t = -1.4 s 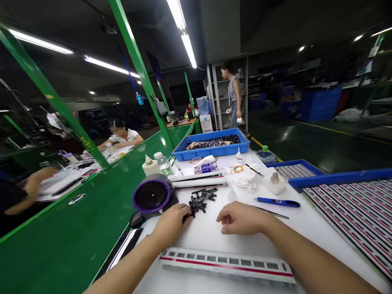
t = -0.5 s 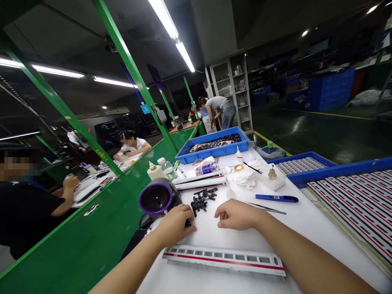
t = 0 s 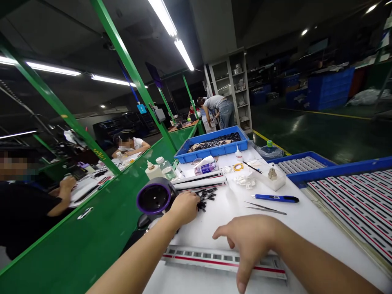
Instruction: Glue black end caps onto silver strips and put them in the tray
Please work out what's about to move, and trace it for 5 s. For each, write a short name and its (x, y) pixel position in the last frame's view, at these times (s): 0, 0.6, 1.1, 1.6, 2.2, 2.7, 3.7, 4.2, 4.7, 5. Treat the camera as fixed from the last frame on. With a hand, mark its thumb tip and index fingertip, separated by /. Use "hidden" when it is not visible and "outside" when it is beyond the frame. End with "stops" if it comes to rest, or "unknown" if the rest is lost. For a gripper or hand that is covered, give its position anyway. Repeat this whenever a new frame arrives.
silver strip with red stripe: (220, 261) (209, 233) (212, 223) (212, 223) (212, 223) (212, 223) (212, 223) (212, 223) (206, 242) (199, 260)
small black end cap: hidden (216, 195) (216, 199) (214, 200) (212, 196) hidden hidden hidden (291, 229) (254, 248)
small black end cap: hidden hidden hidden (224, 198) (219, 197) hidden hidden hidden hidden (297, 227)
left hand: (195, 207)/(199, 207) (209, 200)/(213, 203) (212, 204)/(218, 199) (214, 202)/(215, 198) (210, 195)/(207, 196) (203, 197)/(202, 198) unknown
right hand: (244, 287)/(214, 237) (219, 226)/(218, 218) (217, 197)/(222, 205) (220, 194)/(224, 199) (216, 196)/(215, 196) (217, 203)/(217, 206) unknown

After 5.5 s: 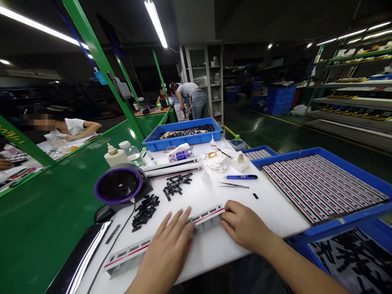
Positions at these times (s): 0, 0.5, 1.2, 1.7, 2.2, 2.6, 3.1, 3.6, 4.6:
silver strip with red stripe: (170, 237) (152, 244) (152, 231) (156, 220) stops
small black end cap: (217, 214) (209, 213) (204, 200) stops
white plastic glue bottle: (205, 176) (205, 176) (216, 166) (231, 167) (222, 182) stops
left hand: (189, 237)/(196, 224) (190, 230)/(204, 219) (198, 205)/(208, 205) (199, 202)/(208, 201) stops
right hand: (225, 220)/(224, 225) (227, 202)/(221, 200) (213, 162)/(208, 154) (223, 160)/(220, 170) (209, 178)/(211, 187) (208, 179)/(210, 187) (207, 178)/(214, 190) stops

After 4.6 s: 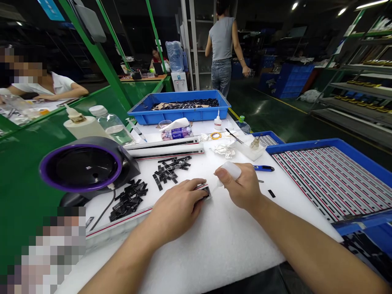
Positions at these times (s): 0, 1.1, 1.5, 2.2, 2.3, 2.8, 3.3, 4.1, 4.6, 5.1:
silver strip with red stripe: (135, 225) (135, 228) (147, 225) (138, 226) (138, 225) (132, 224) (135, 222) (133, 222) (136, 225) (136, 224)
white plastic glue bottle: (228, 173) (228, 173) (254, 150) (206, 165) stops
thin metal applicator stick: hidden hidden hidden hidden hidden (253, 138) (255, 139) (276, 137) (214, 179) (213, 179)
left hand: (199, 201)/(210, 197) (199, 202)/(209, 198) (202, 208)/(208, 202) (198, 207)/(205, 205) (197, 206)/(205, 204) (195, 201)/(205, 203) (196, 200)/(208, 202) (195, 200)/(205, 203) (197, 200)/(207, 201) (196, 201)/(207, 201)
right hand: (217, 170)/(221, 184) (216, 171)/(217, 181) (252, 150)/(244, 152) (206, 168)/(204, 162) (207, 169)/(203, 161) (258, 132)/(262, 131) (256, 131)/(258, 137) (289, 118)/(287, 129) (220, 157)/(228, 164) (211, 166)/(221, 172)

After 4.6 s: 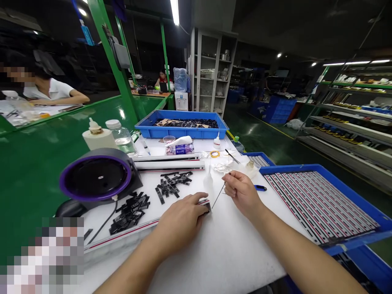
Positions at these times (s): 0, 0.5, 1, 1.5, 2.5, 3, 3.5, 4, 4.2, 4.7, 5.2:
silver strip with red stripe: (142, 237) (142, 236) (141, 235) (141, 237) (143, 232) (139, 231) (137, 236) (135, 240) (154, 234) (206, 232) (200, 226)
small black end cap: (207, 208) (208, 208) (208, 207) (208, 208) (208, 206) (207, 204) (207, 205) (207, 208) (221, 206) (263, 218) (258, 217)
small black end cap: (265, 211) (265, 211) (265, 211) (265, 211) (265, 211) (265, 211) (265, 211) (264, 206) (264, 203) hidden hidden
thin metal applicator stick: (219, 194) (216, 194) (216, 193) (226, 182) (250, 159) (252, 158) hidden hidden hidden hidden hidden
left hand: (200, 214)/(209, 216) (200, 215)/(209, 216) (200, 214)/(209, 216) (201, 214)/(208, 216) (202, 211)/(210, 212) (203, 208)/(210, 208) (202, 210)/(210, 210) (202, 213)/(207, 209) (215, 213)/(219, 205) (259, 227)/(256, 221) (142, 274)/(151, 239)
right hand: (225, 175)/(230, 181) (216, 182)/(223, 188) (215, 184)/(221, 189) (234, 168)/(238, 174) (251, 156)/(253, 155) (256, 156)/(255, 155) (273, 207)/(264, 204) (269, 207)/(263, 209) (269, 203)/(261, 203) (272, 208)/(263, 208) (278, 208)/(273, 210)

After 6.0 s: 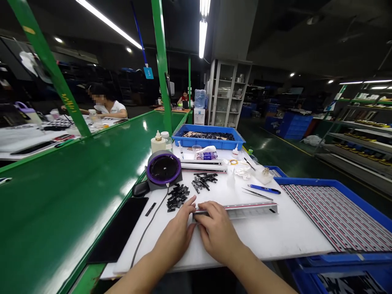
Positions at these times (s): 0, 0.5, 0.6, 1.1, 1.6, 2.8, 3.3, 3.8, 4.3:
silver strip with red stripe: (236, 212) (233, 210) (232, 210) (227, 211) (229, 210) (233, 212) stops
small black end cap: (272, 211) (273, 209) (272, 208) (269, 207) (265, 205) stops
white plastic glue bottle: (231, 180) (231, 180) (231, 180) (221, 170) (230, 178) (209, 205) stops
left hand: (189, 223)/(197, 212) (182, 223)/(195, 216) (183, 223)/(194, 218) (193, 221)/(192, 220) (196, 219)/(192, 221) (196, 221)/(194, 217) stops
right hand: (203, 225)/(194, 221) (246, 179)/(246, 169) (238, 181)/(238, 169) (222, 166)/(219, 162) (229, 172)/(225, 170) (199, 203)/(198, 211) stops

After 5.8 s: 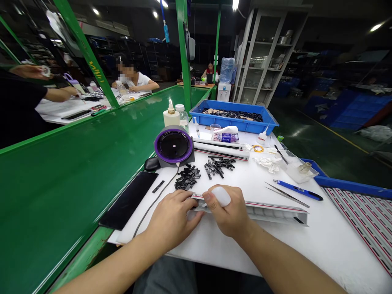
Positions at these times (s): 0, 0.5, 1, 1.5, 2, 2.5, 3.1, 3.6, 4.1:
silver strip with red stripe: (248, 211) (248, 211) (242, 207) (243, 210) (243, 210) (241, 206) (241, 205) (240, 205) (240, 210)
white plastic glue bottle: (219, 197) (220, 197) (298, 153) (255, 159) (252, 166) stops
thin metal applicator stick: hidden hidden hidden hidden hidden (305, 160) (306, 160) (344, 147) (259, 172)
right hand: (206, 194)/(210, 207) (206, 196)/(208, 208) (298, 150)/(289, 146) (254, 163)/(255, 157) (259, 174)/(257, 158) (311, 159)/(311, 158) (312, 155)/(310, 159) (373, 137)/(369, 148) (282, 160)/(283, 167)

